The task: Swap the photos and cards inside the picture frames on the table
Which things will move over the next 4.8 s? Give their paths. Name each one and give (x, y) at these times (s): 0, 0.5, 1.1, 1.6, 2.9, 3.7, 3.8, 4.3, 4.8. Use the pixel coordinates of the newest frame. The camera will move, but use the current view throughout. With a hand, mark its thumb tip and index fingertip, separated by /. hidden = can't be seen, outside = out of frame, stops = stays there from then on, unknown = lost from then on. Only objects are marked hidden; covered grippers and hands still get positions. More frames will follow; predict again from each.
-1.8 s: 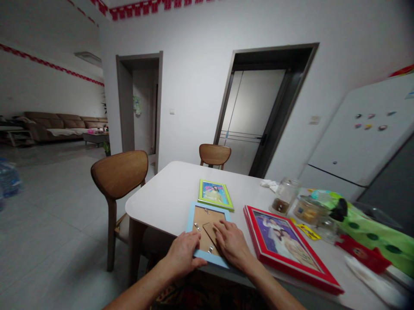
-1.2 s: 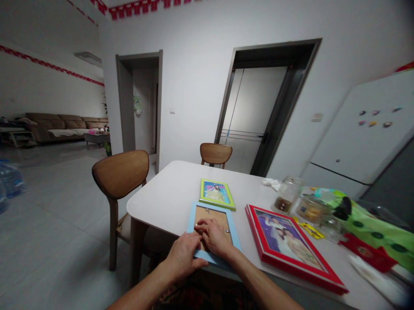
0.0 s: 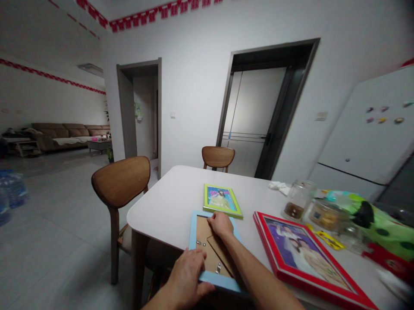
light blue picture frame: (215, 249) (219, 251) (265, 224) (305, 248) stops
green picture frame: (221, 200) (221, 200) (221, 200) (221, 200) (220, 233) (208, 226) (208, 226) (212, 241) (213, 241)
brown backing board with stand: hidden hidden hidden hidden hidden (209, 224) (209, 226) (213, 241) (213, 239)
photo card of woman in dress with cream reverse: (221, 199) (221, 199) (221, 199) (221, 199) (220, 231) hidden hidden hidden hidden
left hand: (211, 291)/(209, 259) (226, 297)/(230, 268) (273, 237)/(249, 211) (291, 267)/(279, 239) (233, 262)/(230, 251) (199, 228)/(191, 209) (195, 237)/(186, 219) (197, 269)/(191, 244) (204, 275)/(203, 260)
right hand: (210, 218)/(211, 221) (228, 216)/(226, 217) (281, 236)/(272, 223) (338, 253)/(327, 244) (252, 235)/(248, 224) (220, 236)/(218, 224) (215, 241)/(213, 230) (219, 257)/(214, 248) (211, 258)/(207, 260)

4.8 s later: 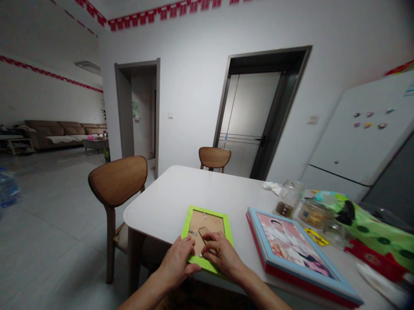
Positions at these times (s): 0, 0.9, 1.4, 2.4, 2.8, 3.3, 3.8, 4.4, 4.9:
green picture frame: (208, 238) (209, 240) (208, 241) (207, 243) (210, 244) (210, 242) (213, 238) (219, 229) (220, 244)
brown backing board with stand: (207, 236) (207, 239) (207, 240) (205, 241) (205, 233) (183, 225) (163, 224) stops
photo card of woman in dress with cream reverse: hidden hidden hidden hidden hidden (210, 241) (212, 238) (212, 218) (183, 234)
left hand: (198, 270)/(197, 255) (198, 271)/(196, 253) (198, 272)/(197, 255) (198, 275)/(196, 251) (198, 262)/(195, 236) (167, 221)/(168, 214) (151, 219)/(152, 212) (222, 233)/(229, 216) (165, 236)/(169, 223)
right hand: (205, 254)/(201, 256) (224, 235)/(219, 233) (223, 229)/(220, 230) (204, 231)/(205, 224) (209, 232)/(206, 230) (215, 227)/(215, 221) (232, 234)/(235, 222) (231, 222)/(235, 208) (242, 248)/(236, 239)

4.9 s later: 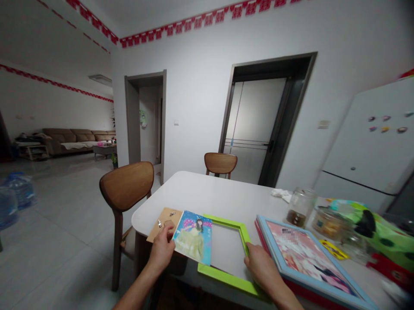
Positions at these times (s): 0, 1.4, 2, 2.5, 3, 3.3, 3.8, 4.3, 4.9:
brown backing board with stand: (166, 225) (166, 225) (166, 225) (171, 229) (175, 227) (209, 239) (226, 244) (226, 244) (224, 247)
photo card of woman in dress with cream reverse: (193, 237) (229, 236) (230, 247) (225, 246) (226, 240) (226, 240) hidden hidden hidden
left hand: (172, 241)/(176, 228) (209, 236)/(203, 224) (215, 272)/(213, 248) (166, 256)/(174, 232) (163, 242)/(168, 229) (200, 257)/(203, 239) (221, 268)/(220, 262) (220, 281)/(218, 258) (214, 282)/(214, 254)
right hand: (251, 257)/(245, 247) (237, 234)/(233, 226) (239, 237)/(236, 237) (225, 235)/(225, 230) (182, 241)/(181, 226) (225, 257)/(219, 243) (242, 267)/(235, 257) (225, 271)/(218, 264) (238, 245)/(234, 246)

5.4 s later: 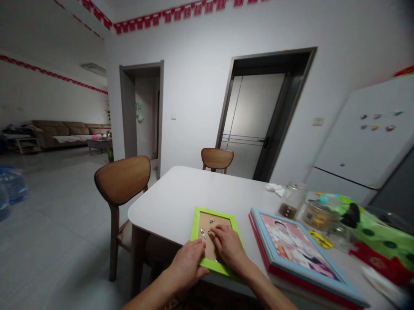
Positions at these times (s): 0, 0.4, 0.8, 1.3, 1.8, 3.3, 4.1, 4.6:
green picture frame: (217, 240) (217, 241) (217, 246) (215, 247) (214, 248) hidden hidden (217, 195)
brown backing board with stand: (216, 239) (217, 238) (216, 246) (214, 247) (214, 248) hidden hidden hidden
left hand: (207, 273)/(208, 249) (207, 273)/(208, 253) (203, 278)/(204, 248) (201, 281)/(203, 250) (217, 289)/(220, 263) unknown
right hand: (217, 236)/(211, 230) (202, 240)/(201, 241) (211, 222)/(210, 223) (210, 216)/(212, 217) (220, 209)/(218, 212) unknown

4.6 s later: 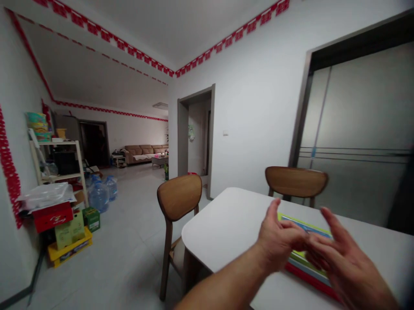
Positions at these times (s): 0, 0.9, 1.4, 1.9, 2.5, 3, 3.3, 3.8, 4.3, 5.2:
green picture frame: (306, 243) (306, 243) (306, 243) (314, 247) outside outside outside outside outside outside
left hand: (308, 237)/(278, 202) (281, 206)/(321, 249) (279, 222)/(305, 263) (288, 247)/(299, 270) outside outside outside outside outside/(282, 289) outside/(282, 288)
right hand: (309, 238)/(319, 214) (350, 229)/(353, 269) unknown

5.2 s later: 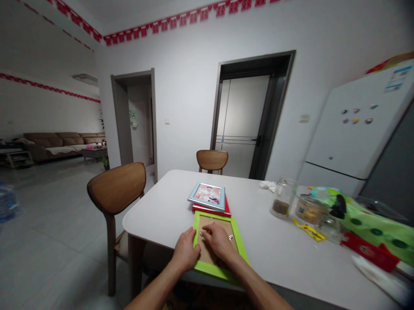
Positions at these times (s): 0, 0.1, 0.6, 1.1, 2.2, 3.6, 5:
green picture frame: (218, 245) (218, 246) (218, 245) (218, 248) (218, 248) hidden (239, 259)
brown backing board with stand: (217, 245) (217, 245) (217, 243) (217, 246) (216, 242) (165, 232) (165, 232)
photo card of woman in dress with cream reverse: hidden hidden hidden hidden hidden (228, 241) (200, 248)
left hand: (196, 246)/(197, 229) (197, 246)/(197, 230) (196, 246)/(197, 230) (197, 247)/(197, 230) (202, 239)/(200, 233) (253, 282)/(241, 241) (182, 257)/(182, 248)
right hand: (206, 232)/(203, 231) (212, 241)/(207, 238) (214, 256)/(212, 255) (212, 223)/(212, 224) (219, 242)/(215, 238) unknown

